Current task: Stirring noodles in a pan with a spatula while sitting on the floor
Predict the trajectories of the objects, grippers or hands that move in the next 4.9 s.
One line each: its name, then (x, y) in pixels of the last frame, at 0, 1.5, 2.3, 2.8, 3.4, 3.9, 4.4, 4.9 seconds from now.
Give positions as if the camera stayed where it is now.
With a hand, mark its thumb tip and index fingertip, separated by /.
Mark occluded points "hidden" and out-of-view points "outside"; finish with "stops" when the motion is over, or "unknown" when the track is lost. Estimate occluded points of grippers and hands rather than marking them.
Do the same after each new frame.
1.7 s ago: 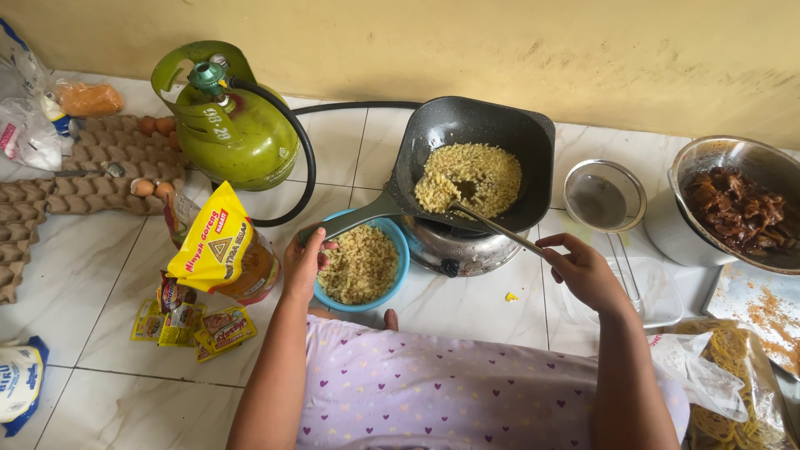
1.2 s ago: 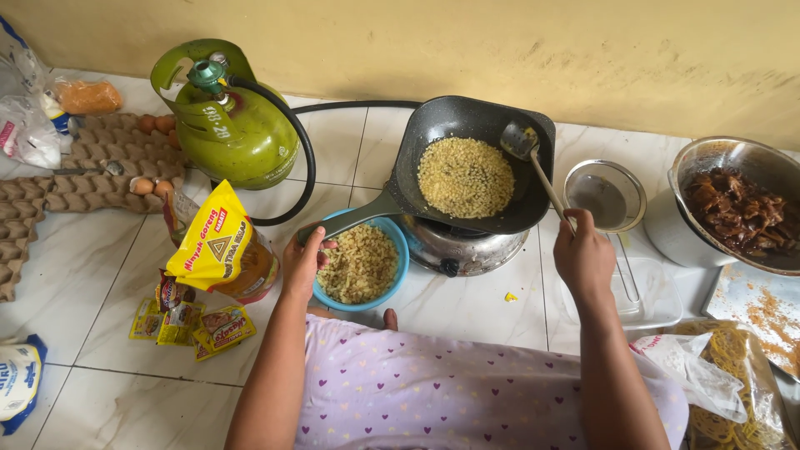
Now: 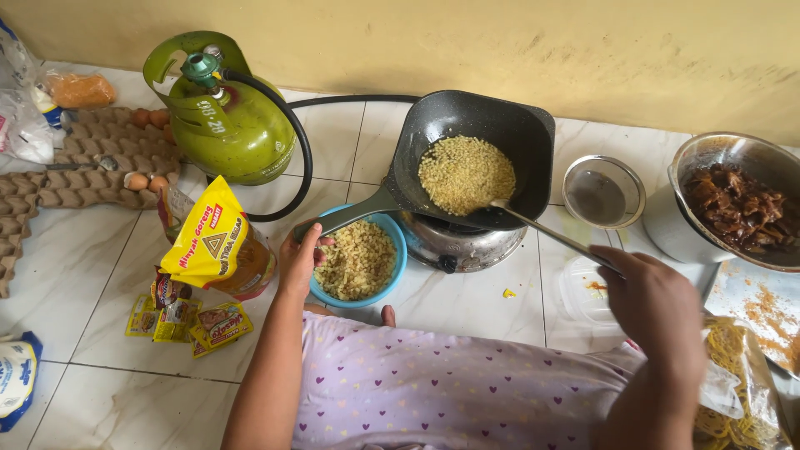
long-handled metal spatula: (540, 228) (544, 178) (487, 210) (493, 216) (556, 186) (499, 211) (498, 217) (555, 212)
right hand: (602, 269)/(593, 250) (569, 219)/(570, 213) (539, 237)/(531, 231) (550, 247)/(544, 239) (584, 229)/(583, 221) (545, 238)/(539, 232) (553, 246)/(547, 239) (600, 246)/(594, 237)

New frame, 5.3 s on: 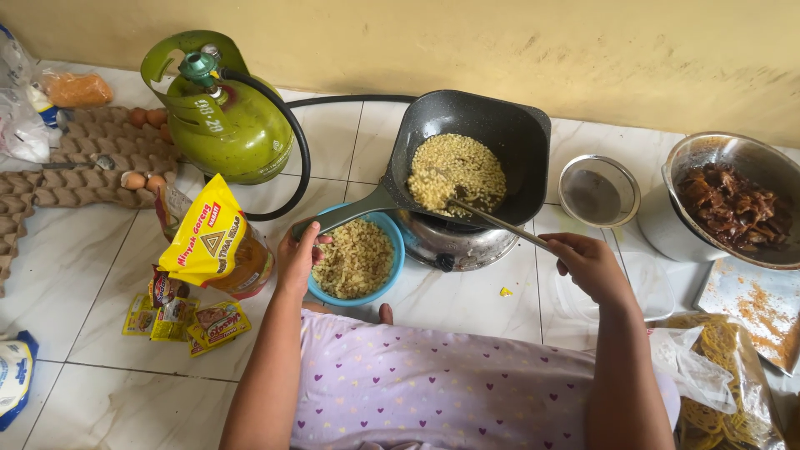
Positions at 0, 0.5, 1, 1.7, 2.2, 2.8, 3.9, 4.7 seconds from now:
long-handled metal spatula: (492, 220) (530, 177) (486, 186) (487, 201) (519, 199) (499, 207) (502, 179) (546, 227)
right hand: (553, 246)/(543, 241) (564, 222)/(564, 211) (518, 211)/(515, 207) (544, 242)/(539, 232) (561, 238)/(558, 227) (550, 237)/(545, 230) (527, 209)/(528, 203) (618, 269)/(604, 250)

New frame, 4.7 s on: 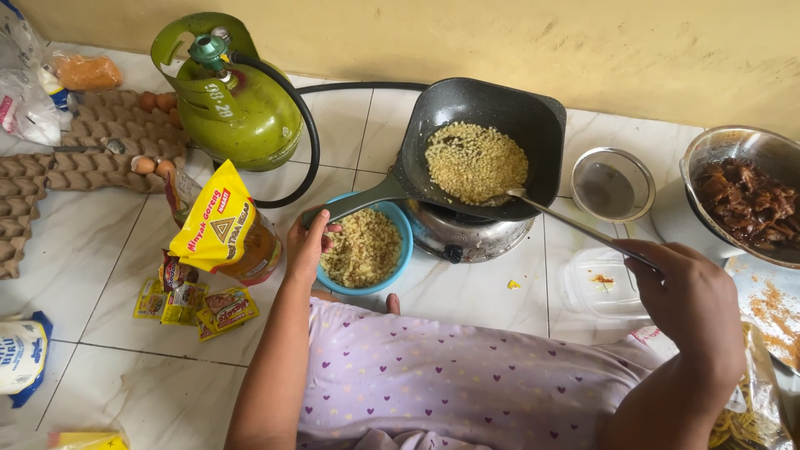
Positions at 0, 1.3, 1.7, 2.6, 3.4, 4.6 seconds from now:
long-handled metal spatula: (560, 219) (490, 196) (519, 202) (502, 207) (552, 173) (478, 178)
left hand: (325, 212)/(327, 209) (329, 210)/(328, 214) (328, 211)/(328, 216) (328, 211)/(328, 215) (347, 221)/(340, 223) (328, 210)/(325, 220)
right hand: (634, 263)/(620, 244) (541, 229)/(535, 221) (563, 236)/(561, 226) (565, 242)/(557, 232) (579, 220)/(581, 207) (508, 229)/(507, 208)

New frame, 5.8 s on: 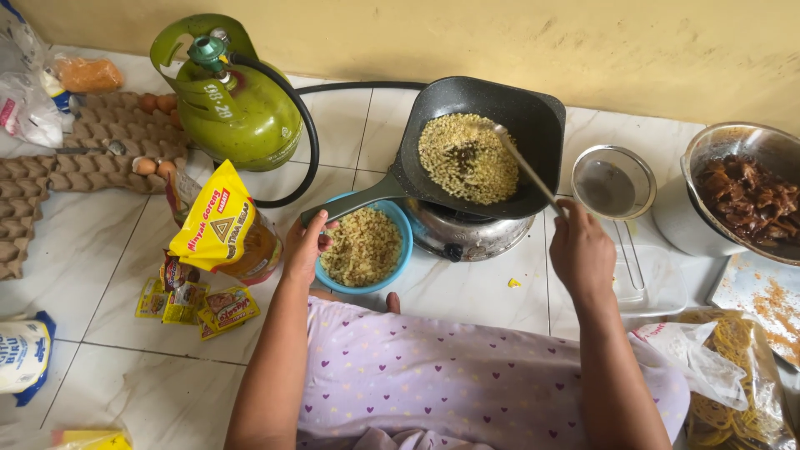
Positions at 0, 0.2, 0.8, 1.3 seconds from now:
long-handled metal spatula: (528, 170) (550, 166) (480, 191) (512, 200)
right hand: (559, 220)/(562, 204) (572, 213)/(576, 203) (527, 225)/(520, 217) (559, 237)/(554, 225)

